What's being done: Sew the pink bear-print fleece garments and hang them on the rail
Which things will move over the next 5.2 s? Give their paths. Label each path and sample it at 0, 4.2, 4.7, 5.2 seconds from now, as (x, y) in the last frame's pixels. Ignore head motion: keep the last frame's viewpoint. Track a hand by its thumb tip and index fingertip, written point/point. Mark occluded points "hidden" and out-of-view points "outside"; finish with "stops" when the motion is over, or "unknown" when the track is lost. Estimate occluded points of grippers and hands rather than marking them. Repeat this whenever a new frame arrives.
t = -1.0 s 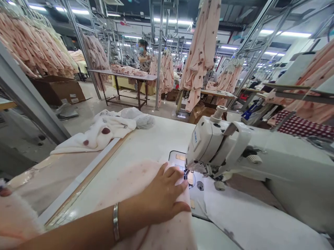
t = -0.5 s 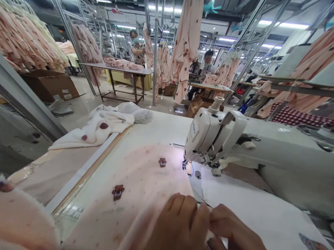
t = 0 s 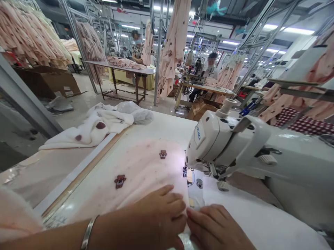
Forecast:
pink bear-print fleece garment: (141, 184) (119, 238) outside (121, 248)
left hand: outside/(181, 224) (164, 199)/(165, 210) (161, 204)/(164, 217) (177, 209)/(176, 205)

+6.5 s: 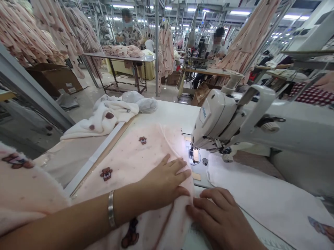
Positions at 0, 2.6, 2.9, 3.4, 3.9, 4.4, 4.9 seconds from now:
pink bear-print fleece garment: (138, 177) (120, 168) (123, 169) (128, 170) (130, 168) (129, 163) (128, 154)
left hand: (191, 192)/(192, 173) (141, 172)/(147, 173) (175, 171)/(173, 176) (183, 189)/(178, 181) (188, 186)/(191, 185) (186, 186)/(194, 183) (186, 170)/(190, 165)
right hand: (201, 212)/(189, 209) (189, 213)/(179, 202) (183, 207)/(180, 187) (206, 177)/(200, 174) (207, 181)/(202, 184) (206, 164)/(205, 168) (202, 156)/(199, 154)

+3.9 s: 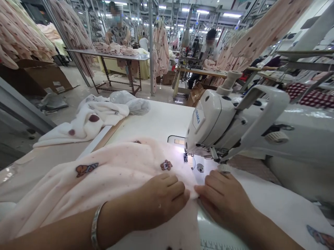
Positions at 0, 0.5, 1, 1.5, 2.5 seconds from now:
pink bear-print fleece garment: (115, 181) (113, 175) (112, 164) (117, 178) (126, 207)
left hand: (181, 199)/(184, 198) (179, 199)/(188, 195) (179, 180)/(184, 173) unknown
right hand: (202, 192)/(197, 195) (201, 171)/(200, 176) (197, 161)/(194, 158) (198, 164)/(201, 168) (191, 198)/(191, 172)

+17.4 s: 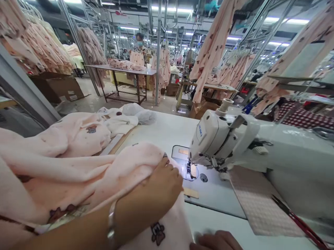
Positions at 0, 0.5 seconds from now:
pink bear-print fleece garment: (104, 181) (118, 177)
left hand: (181, 184)/(178, 179) (196, 205)/(191, 177)

